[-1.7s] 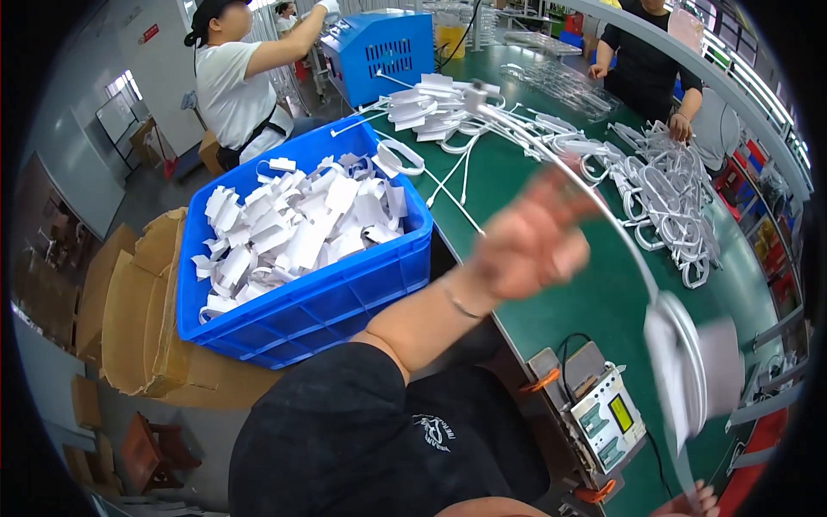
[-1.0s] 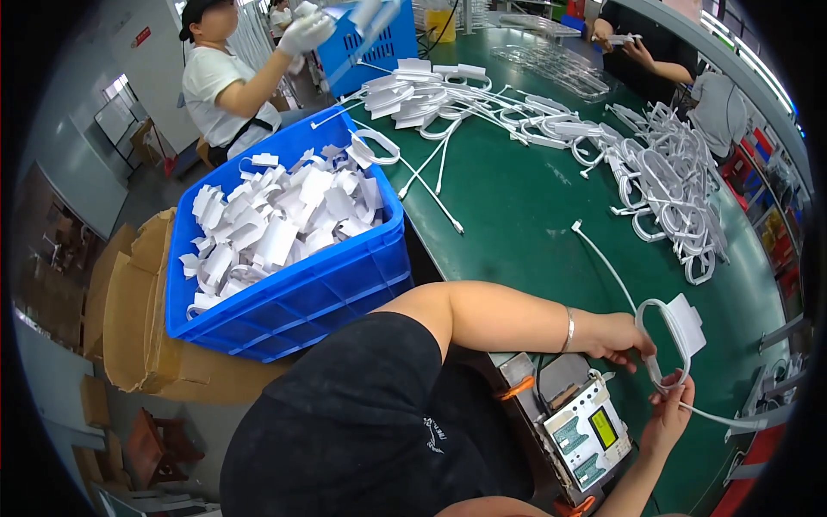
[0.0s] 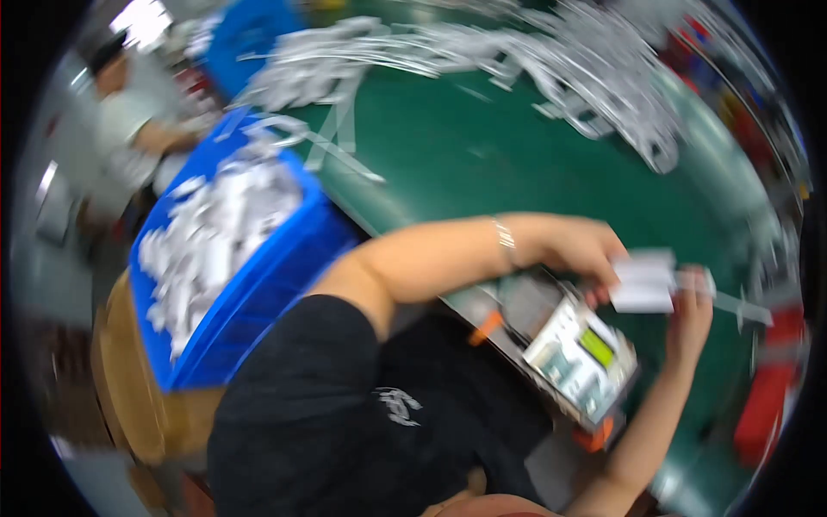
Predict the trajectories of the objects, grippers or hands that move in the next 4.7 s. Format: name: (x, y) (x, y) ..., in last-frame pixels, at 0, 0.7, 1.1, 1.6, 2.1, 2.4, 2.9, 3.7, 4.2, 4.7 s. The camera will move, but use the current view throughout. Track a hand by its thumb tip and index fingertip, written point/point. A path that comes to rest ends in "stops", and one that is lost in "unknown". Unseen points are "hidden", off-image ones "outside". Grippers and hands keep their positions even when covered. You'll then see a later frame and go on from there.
white coiled cable with paper sleeve: (653, 282) (644, 253) (615, 283) (614, 281) (614, 294) (609, 292) (607, 293) hidden hidden hidden
white coiled cable with paper sleeve: (278, 131) (278, 131) (278, 131) (278, 131) (278, 131) (278, 131) (278, 131) (278, 131) (264, 143) (246, 137)
left hand: (614, 290)/(616, 293) (623, 275)/(630, 276) (599, 287)/(600, 287) (610, 264)/(609, 270) (617, 266)/(613, 265) (608, 272)/(605, 269) (606, 276)/(606, 276) (425, 171)/(442, 150) (334, 154)/(335, 151) (310, 126)/(308, 124)
right hand: (691, 279)/(687, 269) (595, 319)/(595, 300) (633, 299)/(632, 287) (636, 290)/(642, 266) (645, 278)/(642, 273) (634, 278)/(632, 278) (631, 296)/(627, 280) (649, 278)/(664, 250) (675, 296)/(685, 272) (487, 390)/(487, 365)

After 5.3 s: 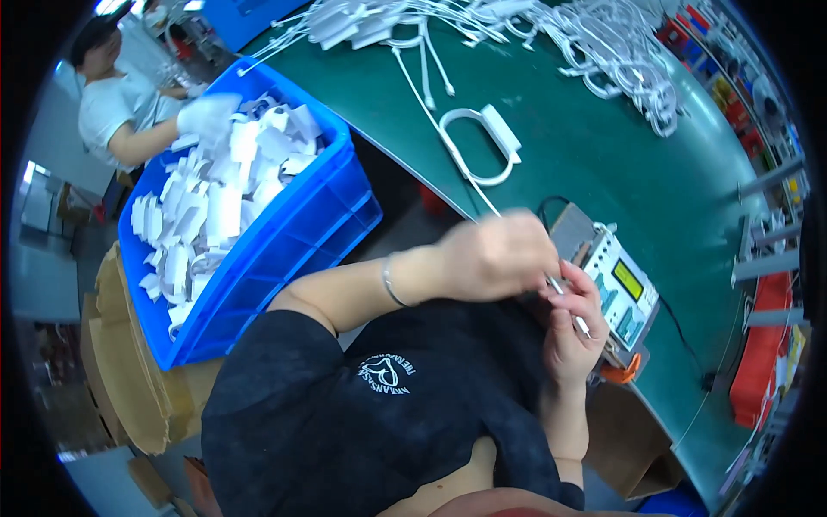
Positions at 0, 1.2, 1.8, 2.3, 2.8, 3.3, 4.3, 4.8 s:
white coiled cable with paper sleeve: (481, 145) (567, 337) (558, 343) (565, 352) (684, 180) (688, 176) (679, 214) (649, 211)
left hand: (542, 256)/(546, 247) (565, 316)/(568, 310) (570, 309)/(569, 296) (556, 317)/(557, 301) (613, 156)/(629, 158) (632, 136)/(630, 132) (644, 226)/(651, 227) (629, 209)/(627, 211)
right hand: (557, 313)/(559, 296) (613, 349)/(591, 360) (615, 348)/(587, 355) (604, 383)/(583, 389) (732, 354)/(730, 321) (704, 217)/(693, 199) (649, 248)/(657, 239) (649, 233)/(656, 223)

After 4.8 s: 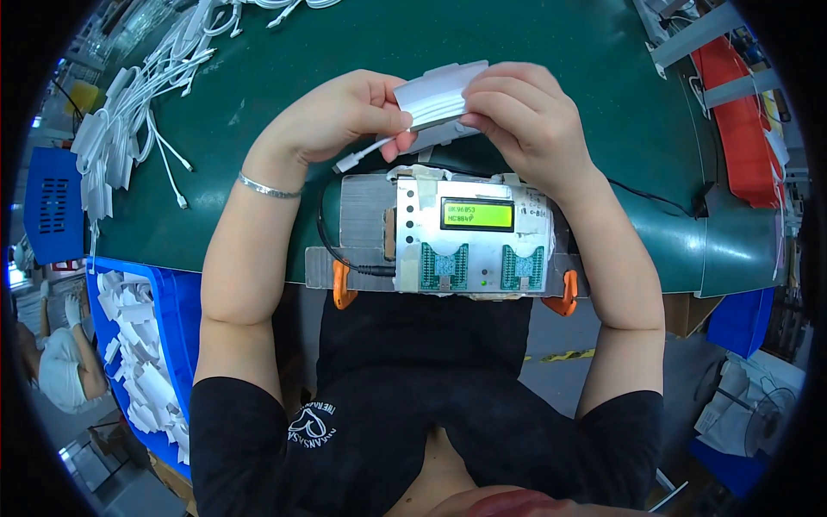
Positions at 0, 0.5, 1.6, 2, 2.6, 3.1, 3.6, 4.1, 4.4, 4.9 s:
white coiled cable with paper sleeve: (439, 106) (438, 117) (451, 131) (452, 131) hidden hidden hidden hidden hidden hidden
white coiled cable with paper sleeve: hidden hidden hidden hidden (158, 155) (101, 245) (204, 272) (242, 285) (264, 354) (391, 361)
left hand: (417, 121)/(423, 120) (418, 115)/(428, 115) (434, 106)/(431, 102) (421, 108)/(433, 83) (171, 154)/(172, 162) (108, 242)/(120, 242) (340, 343)/(352, 343) (195, 171)/(200, 185) (190, 140)/(192, 138) (250, 245)/(257, 237)
right hand: (475, 122)/(472, 105) (466, 123)/(458, 86) (471, 109)/(462, 102) (496, 113)/(472, 97) (489, 100)/(476, 70) (497, 113)/(479, 82) (400, 387)/(373, 398) (393, 389)/(371, 401) (462, 444)/(457, 436) (672, 374)/(669, 325)

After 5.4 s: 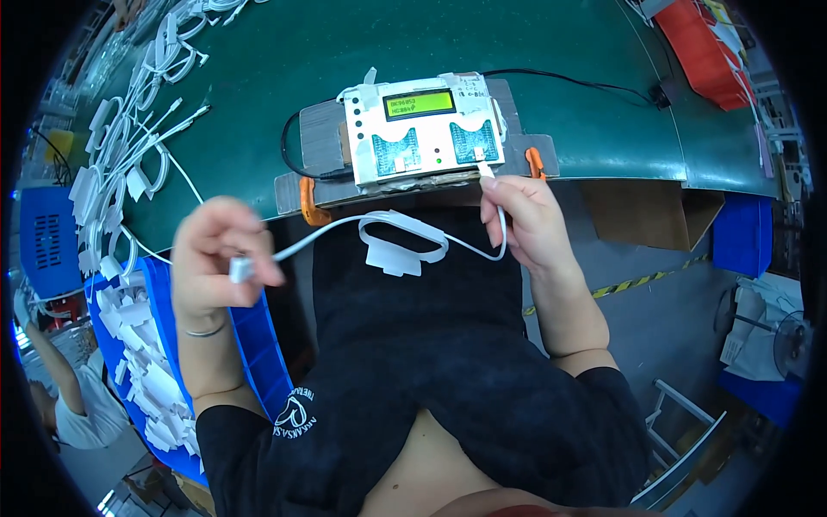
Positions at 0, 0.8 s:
left hand: (261, 289)/(271, 226) (397, 199)/(380, 195)
right hand: (493, 176)/(488, 215) (485, 172)/(468, 206)

